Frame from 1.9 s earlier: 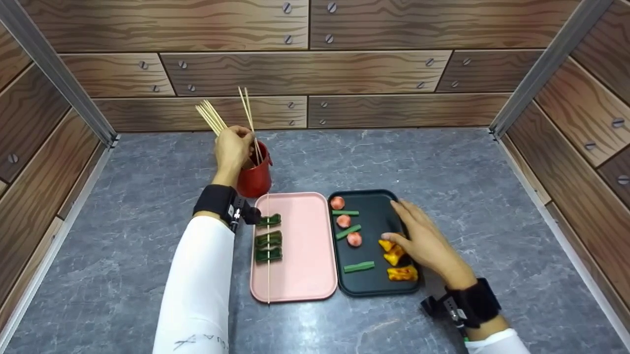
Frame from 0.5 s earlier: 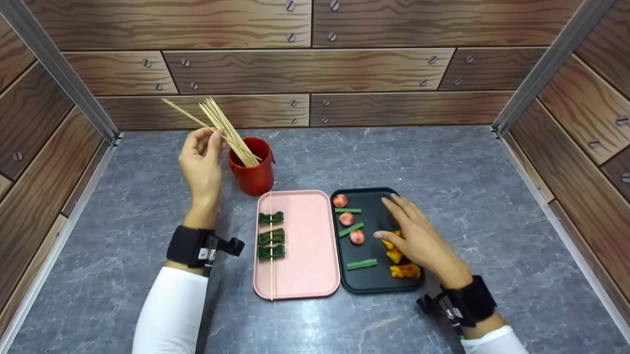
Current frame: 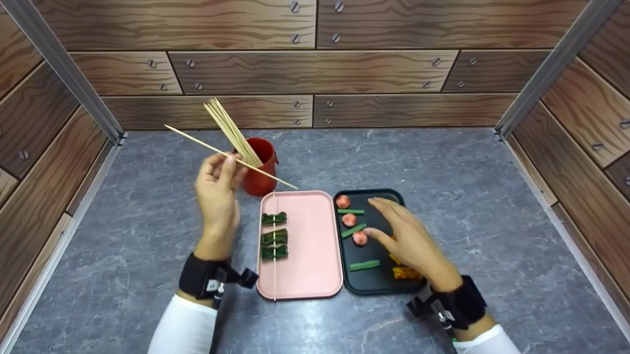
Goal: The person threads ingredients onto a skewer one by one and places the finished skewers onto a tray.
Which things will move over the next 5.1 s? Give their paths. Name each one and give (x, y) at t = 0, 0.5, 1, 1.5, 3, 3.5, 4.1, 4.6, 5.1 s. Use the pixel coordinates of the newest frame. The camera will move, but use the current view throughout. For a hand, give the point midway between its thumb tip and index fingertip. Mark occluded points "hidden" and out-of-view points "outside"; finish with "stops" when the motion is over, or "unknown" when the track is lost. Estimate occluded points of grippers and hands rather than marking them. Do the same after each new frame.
bamboo skewer: (231, 156) (271, 182) (301, 200) (304, 198) (332, 208) (335, 217) (335, 221) stops
green vegetable stick: (364, 265) (364, 265) (364, 265) (364, 265) (364, 265) (364, 265) (362, 266) (362, 260) (365, 237)
left hand: (244, 162) (279, 184) (308, 201) (332, 215) (318, 253) (318, 257) stops
right hand: (375, 219) (361, 232) (351, 246) (353, 251) (370, 250) (372, 263) (374, 268) (375, 263) (377, 244)

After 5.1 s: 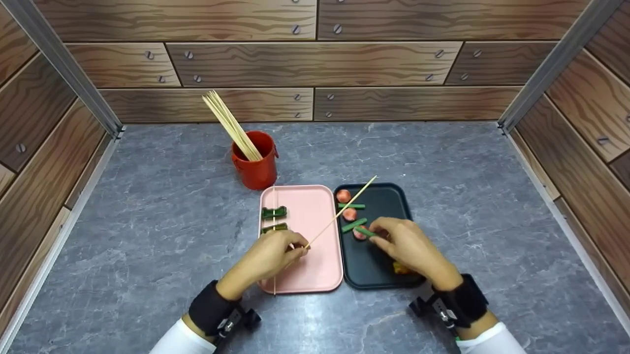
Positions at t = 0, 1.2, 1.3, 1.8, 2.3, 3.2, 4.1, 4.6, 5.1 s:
bamboo skewer: (337, 217) (342, 227) stops
green vegetable stick: (366, 232) (386, 196) (388, 195) (393, 193) (391, 196) stops
right hand: (377, 238) (397, 209) (398, 207) (401, 203) (401, 204) (399, 206) stops

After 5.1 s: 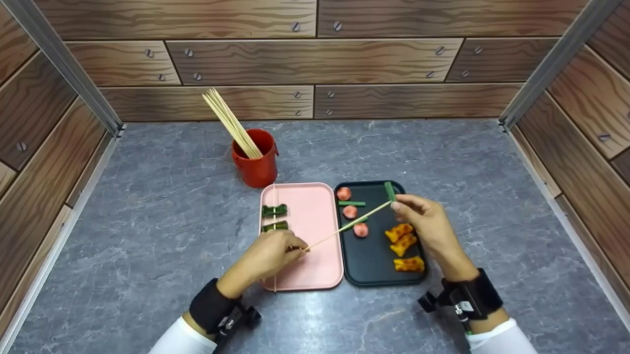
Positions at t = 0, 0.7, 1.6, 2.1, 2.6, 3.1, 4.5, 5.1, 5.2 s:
green vegetable stick: (392, 197) (389, 200) (386, 203) (382, 207) (370, 214) (353, 230) (333, 235) stops
right hand: (398, 206) (399, 205) (396, 210) (391, 214) (377, 223) (361, 236) (364, 231) stops

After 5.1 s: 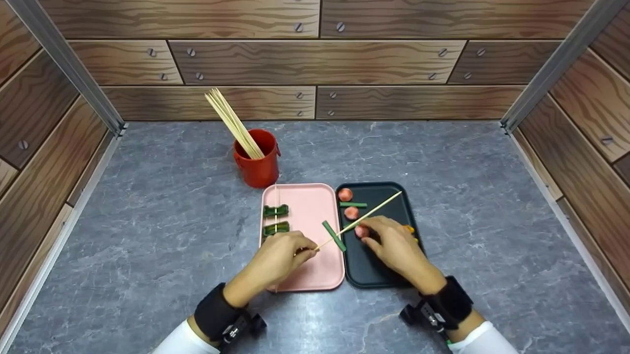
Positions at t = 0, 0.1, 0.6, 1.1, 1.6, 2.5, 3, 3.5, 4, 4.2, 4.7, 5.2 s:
pink meatball: (361, 232) (361, 233) (362, 237) (370, 229) (381, 218) (402, 198) (404, 196) (401, 199) stops
right hand: (369, 235) (369, 236) (368, 240) (376, 231) (388, 220) (408, 202) (411, 201) (408, 203) stops

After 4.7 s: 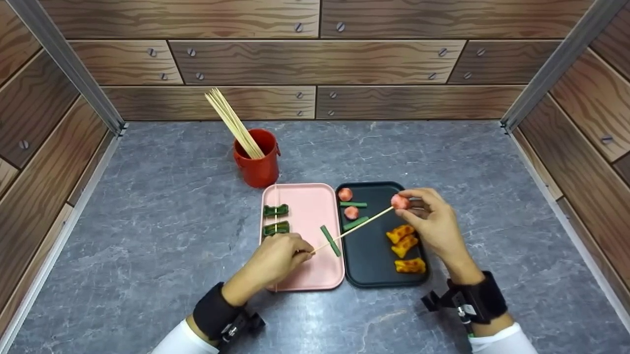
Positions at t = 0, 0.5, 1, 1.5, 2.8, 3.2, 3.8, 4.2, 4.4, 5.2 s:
pink meatball: (400, 202) (401, 201) (395, 205) (398, 200) (385, 206) (385, 206) (374, 212) (373, 214) (372, 214) (345, 234)
right hand: (404, 206) (406, 206) (401, 210) (404, 204) (392, 212) (391, 213) (380, 219) (378, 220) (375, 222) (355, 238)

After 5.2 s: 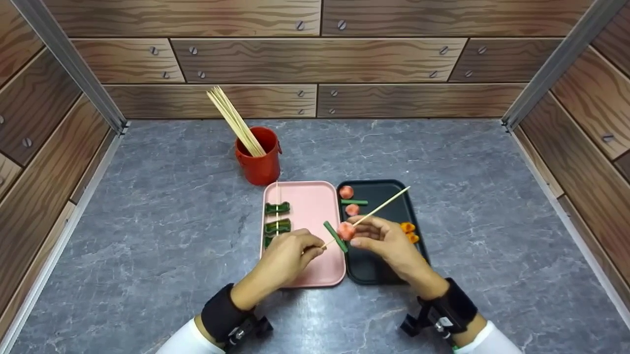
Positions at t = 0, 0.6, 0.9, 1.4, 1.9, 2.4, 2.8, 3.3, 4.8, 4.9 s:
green vegetable stick: (356, 220) (356, 220) (356, 220) (355, 221) (355, 225) (359, 230) (359, 230) (364, 218) (390, 188) (391, 186)
right hand: (356, 235) (369, 224) (371, 223) (366, 222) (368, 226) (370, 230) (373, 233) (375, 223) (399, 197) (399, 196)

